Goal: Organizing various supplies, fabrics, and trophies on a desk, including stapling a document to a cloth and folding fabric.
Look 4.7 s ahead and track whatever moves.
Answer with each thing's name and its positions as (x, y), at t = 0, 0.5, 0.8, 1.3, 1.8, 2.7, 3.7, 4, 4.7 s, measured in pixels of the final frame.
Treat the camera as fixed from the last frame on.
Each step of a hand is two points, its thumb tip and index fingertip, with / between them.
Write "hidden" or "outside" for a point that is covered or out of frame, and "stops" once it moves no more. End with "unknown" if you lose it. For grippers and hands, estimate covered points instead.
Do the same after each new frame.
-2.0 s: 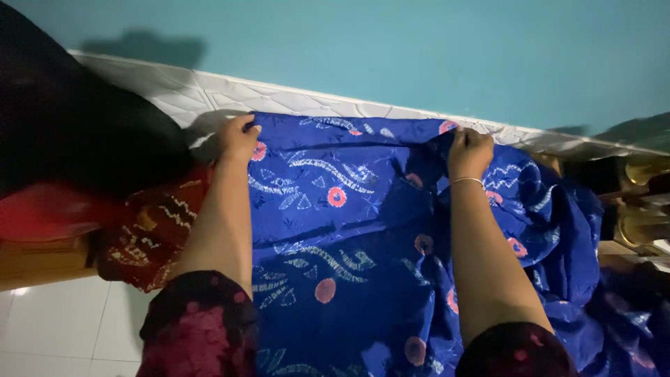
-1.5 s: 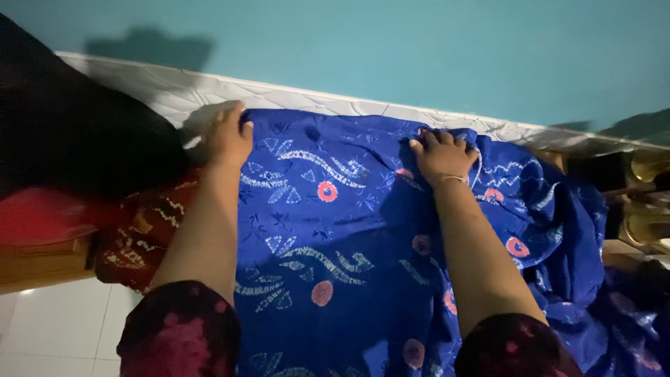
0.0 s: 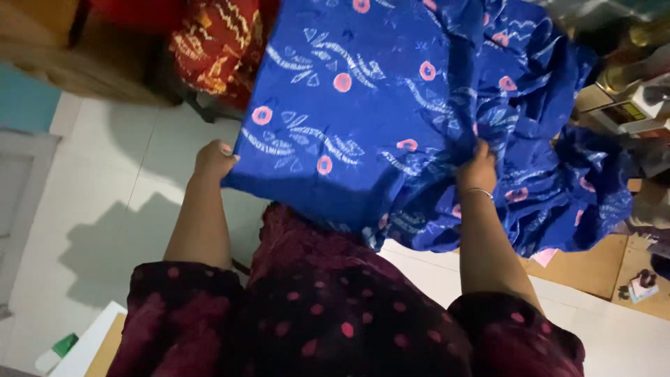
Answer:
blue patterned cloth: (414, 120) (424, 122) (414, 116) (408, 118) (424, 123) (420, 112) (415, 119) (435, 98) (436, 93)
left hand: (238, 156)/(230, 152) (232, 160)/(228, 162) (211, 173)/(210, 175) (237, 168)/(224, 159) (247, 154)/(238, 153) (391, 77)/(392, 41) (417, 83)/(401, 33) (417, 80)/(401, 31) (418, 78)/(397, 26)
right hand: (463, 165)/(478, 140) (413, 188)/(416, 169) (419, 192)/(415, 176) (463, 193)/(502, 171) (496, 211)/(523, 192) (540, 102)/(544, 101) (665, 1)/outside outside outside

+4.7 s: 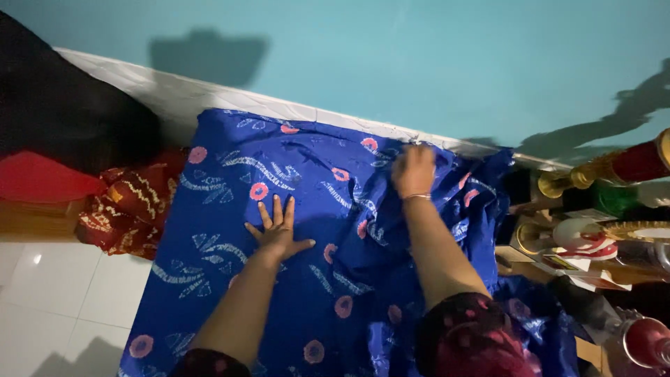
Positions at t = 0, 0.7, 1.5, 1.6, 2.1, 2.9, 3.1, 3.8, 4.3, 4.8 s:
blue patterned cloth: (335, 257) (335, 253) (333, 244) (335, 243) (347, 253) (343, 323) (336, 375) outside outside outside
left hand: (313, 247)/(290, 198) (252, 148)/(245, 145) (197, 141)/(193, 137) (194, 131)/(191, 130) (200, 175)/(190, 182) (160, 286)/(163, 291) (145, 313)/(149, 310) outside outside outside
right hand: (403, 158)/(407, 145) (350, 170)/(361, 166) (368, 206)/(374, 191) (363, 221)/(371, 199) (429, 197)/(440, 205) (419, 283)/(427, 265) (402, 329)/(413, 310) outside outside outside

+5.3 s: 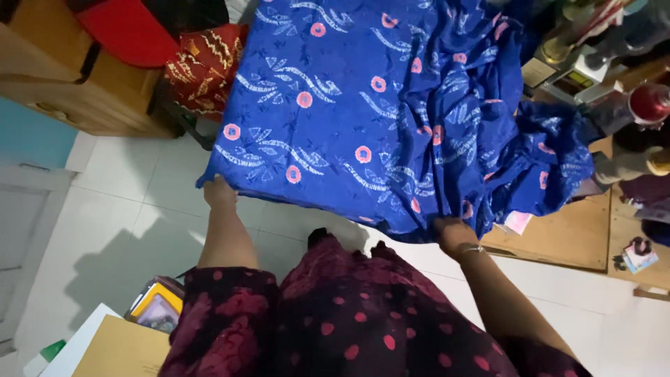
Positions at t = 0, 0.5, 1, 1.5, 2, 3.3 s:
blue patterned cloth: (382, 110) (418, 119) (467, 150) (579, 179) (496, 147) (637, 101)
small white box: (517, 222) (517, 222) (517, 222) (517, 222) (560, 235) outside
left hand: (215, 172)/(216, 178) (214, 162)/(198, 164) (390, 131)/(379, 103) (527, 209)/(528, 192) (443, 158)/(441, 152) outside
right hand: (443, 232)/(438, 227) (435, 242)/(437, 237) (519, 233)/(550, 225) (575, 231)/(585, 207) (559, 242)/(627, 226) outside

